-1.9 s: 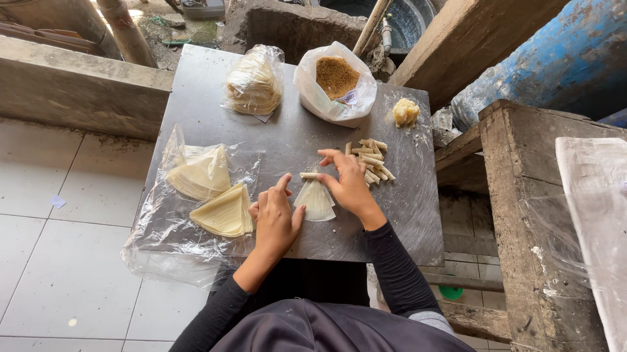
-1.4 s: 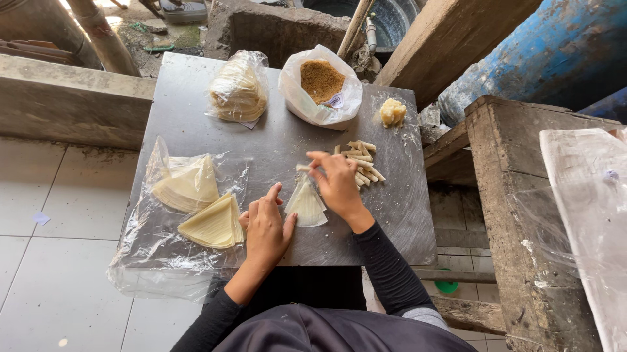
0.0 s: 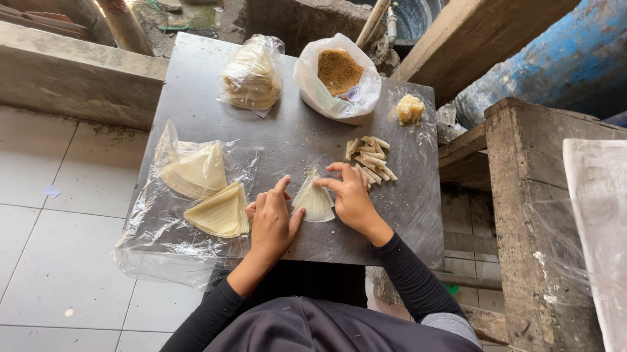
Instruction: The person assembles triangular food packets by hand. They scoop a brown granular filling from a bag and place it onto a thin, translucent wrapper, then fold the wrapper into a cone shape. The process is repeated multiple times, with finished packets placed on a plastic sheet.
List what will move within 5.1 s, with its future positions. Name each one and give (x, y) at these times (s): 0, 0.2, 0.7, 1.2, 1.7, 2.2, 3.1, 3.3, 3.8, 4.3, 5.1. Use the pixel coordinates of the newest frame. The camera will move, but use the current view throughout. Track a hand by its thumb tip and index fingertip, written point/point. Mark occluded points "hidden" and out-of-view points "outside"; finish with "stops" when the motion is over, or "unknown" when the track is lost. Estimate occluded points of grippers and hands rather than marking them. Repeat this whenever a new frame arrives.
small white and purple scoop: (351, 94) (351, 94) (351, 94) (351, 94) (351, 94) (351, 94) (351, 94) (351, 94) (351, 94) (350, 86) (349, 73)
left hand: (302, 210)/(286, 177) (303, 210)/(287, 177) (303, 211)/(287, 179) (301, 211)/(284, 178) (302, 211)/(286, 177) (302, 211)/(287, 178) (302, 210)/(286, 177) (301, 210)/(285, 177) (299, 211)/(292, 183) (295, 249)/(307, 219) (297, 222)/(293, 200)
right hand: (338, 192)/(315, 182) (332, 189)/(324, 177) (335, 175)/(316, 165) (337, 191)/(318, 180) (334, 202)/(315, 181) (329, 190)/(310, 174) (329, 200)/(309, 181) (337, 202)/(322, 188) (375, 134)/(378, 114) (339, 93)/(332, 80) (352, 66)/(352, 59)

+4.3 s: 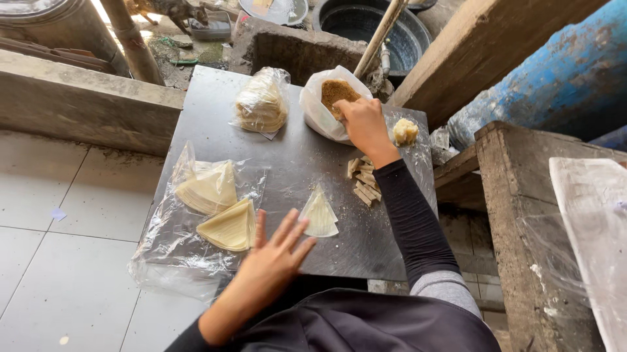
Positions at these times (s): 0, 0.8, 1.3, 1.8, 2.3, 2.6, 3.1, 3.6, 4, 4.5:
small white and purple scoop: (352, 109) (351, 98) (342, 89) (339, 98) (356, 111) (342, 185) (322, 219) (347, 179) (345, 112) (345, 112)
left hand: (307, 256)/(318, 227) (306, 234)/(303, 213) (305, 228)/(303, 207) (310, 228)/(302, 204) (310, 227)/(307, 206) (309, 226)/(305, 206) (309, 226)/(304, 206) (314, 227)/(312, 209) (316, 225)/(318, 214) (317, 228)/(321, 212)
right hand: (343, 116)/(336, 105) (354, 93)/(354, 86) (351, 85)/(350, 84) (345, 96)/(344, 96) (365, 115)/(365, 110) (354, 185)/(351, 181) (333, 222)/(330, 217) (363, 180)/(356, 172) (351, 130)/(352, 122) (333, 229)/(337, 226)

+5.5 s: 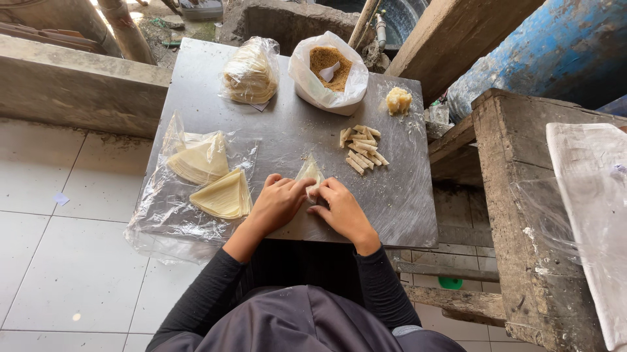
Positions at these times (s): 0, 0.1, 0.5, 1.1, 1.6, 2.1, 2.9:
thin translucent triangular wrapper: (311, 178) (313, 177) (307, 174) (309, 173) (309, 172) (309, 172) (306, 166)
left hand: (305, 194)/(311, 180) (305, 192)/(309, 174) (306, 182)/(306, 163) (304, 182)/(303, 167) (310, 182)/(304, 167) (305, 182)/(304, 170) (302, 168)/(288, 146)
right hand: (311, 209)/(313, 196) (311, 202)/(313, 192) (309, 186)/(315, 182) (311, 185)/(316, 184) (312, 187)/(315, 184) (313, 187)/(315, 184) (306, 167)/(318, 156)

